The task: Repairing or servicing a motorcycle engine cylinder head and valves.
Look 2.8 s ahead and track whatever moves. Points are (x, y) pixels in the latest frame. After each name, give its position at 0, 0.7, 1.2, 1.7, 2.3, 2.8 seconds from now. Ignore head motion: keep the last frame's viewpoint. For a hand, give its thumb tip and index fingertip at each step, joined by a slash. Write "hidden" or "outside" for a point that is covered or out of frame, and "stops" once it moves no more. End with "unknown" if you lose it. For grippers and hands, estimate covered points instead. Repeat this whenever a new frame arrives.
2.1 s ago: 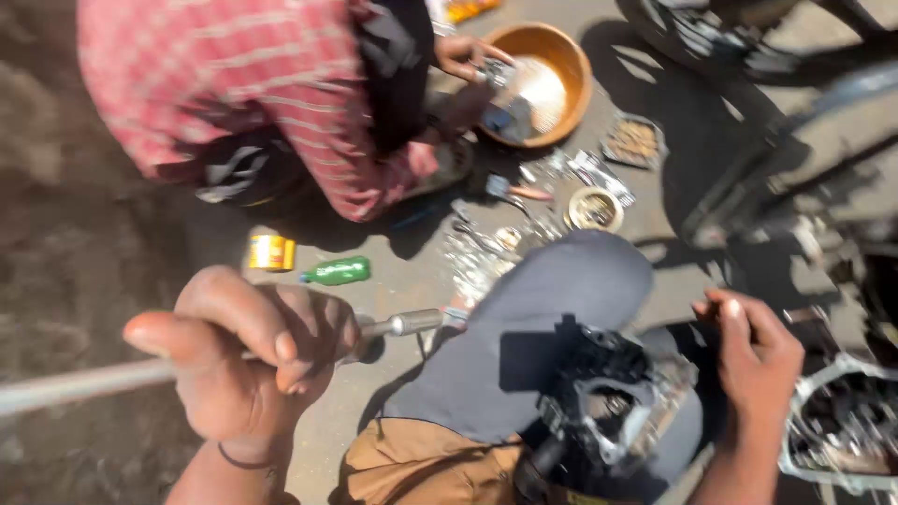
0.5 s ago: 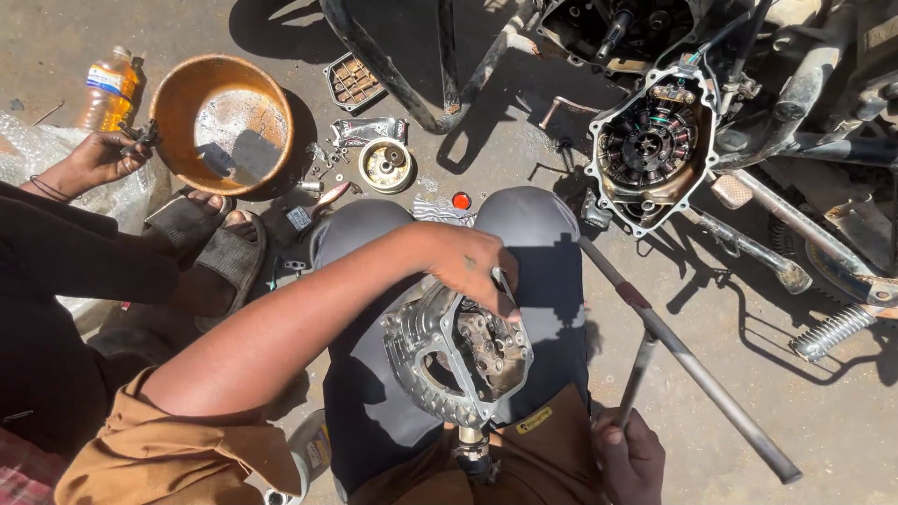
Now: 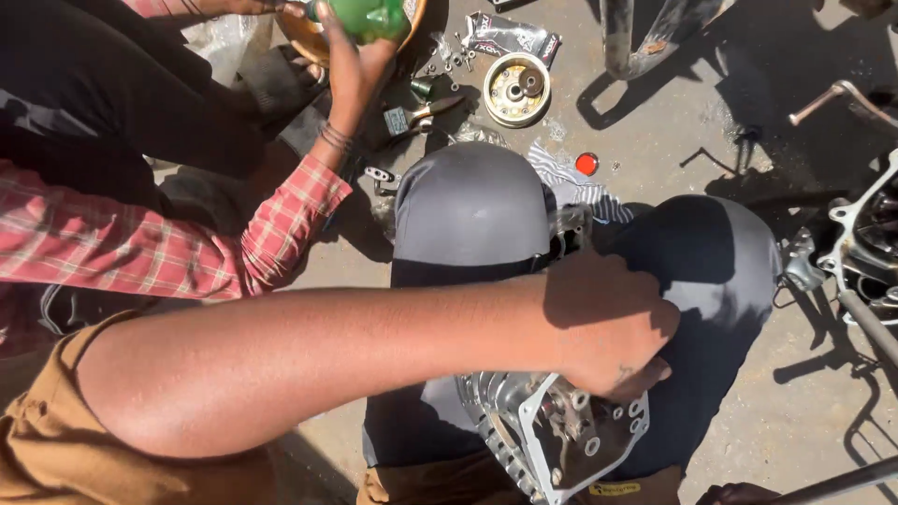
metal engine cylinder head: (561, 421) (525, 406) (510, 390) (628, 304) (679, 294) (632, 320)
T-handle socket wrench: (841, 454) (853, 430) outside outside (696, 386) (690, 392)
left hand: (655, 382)/(627, 339) (577, 413)/(555, 345) (542, 394)/(552, 312) (653, 240)/(587, 211) (684, 194)/(631, 227) (650, 225)/(598, 234)

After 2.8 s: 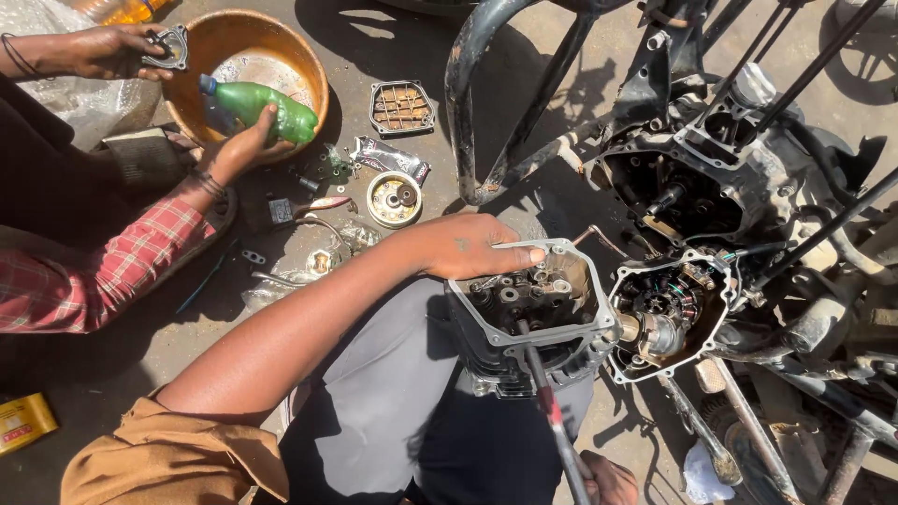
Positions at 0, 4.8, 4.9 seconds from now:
left hand: (538, 257)/(500, 273) (489, 334)/(503, 302) (491, 336)/(503, 306)
right hand: (588, 468)/(582, 460) (585, 500)/(586, 493) (630, 471)/(630, 464)

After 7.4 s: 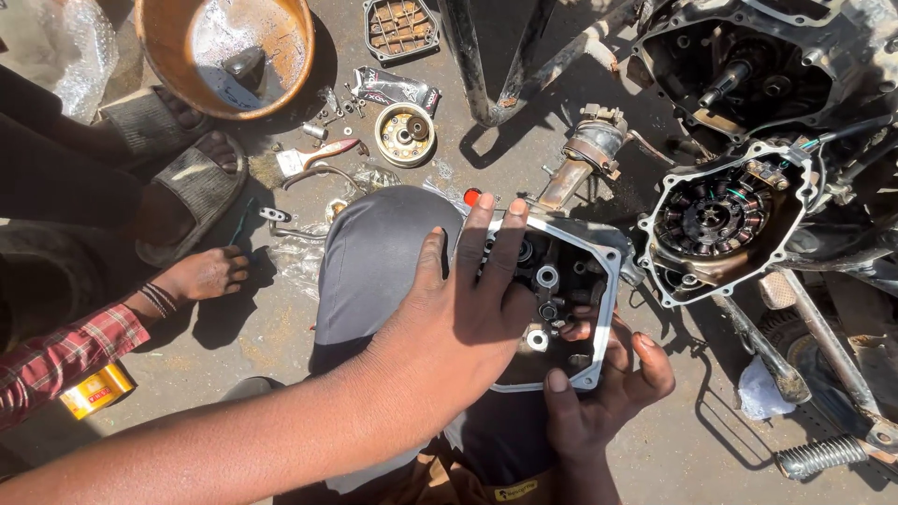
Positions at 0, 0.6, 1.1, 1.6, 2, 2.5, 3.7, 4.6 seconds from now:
metal engine cylinder head: (550, 299) (550, 298) (555, 293) (552, 294) (551, 292) (550, 294) (559, 303) (562, 315)
left hand: (500, 332)/(492, 291) (484, 336)/(489, 291) (488, 330)/(493, 285) (478, 341)/(486, 279) (485, 338)/(486, 289) (492, 343)/(489, 290) (504, 337)/(498, 290) (515, 354)/(528, 318)
right hand: (549, 371)/(642, 341) (555, 369)/(640, 340) (558, 364)/(636, 341) (556, 364)/(637, 329) (554, 364)/(635, 321) (551, 365)/(633, 318) (577, 377)/(583, 344) (588, 384)/(579, 366)

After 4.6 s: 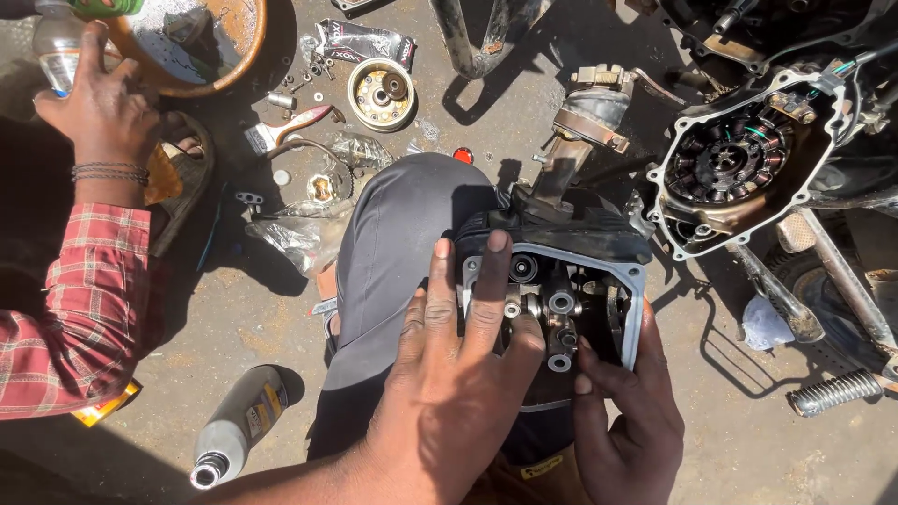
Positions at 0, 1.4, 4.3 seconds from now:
metal engine cylinder head: (553, 302) (529, 297) (537, 307)
left hand: (504, 352)/(513, 313) (463, 358)/(484, 322) (472, 349)/(489, 290)
right hand: (586, 369)/(576, 352) (546, 365)/(544, 361) (697, 434)/(660, 397)

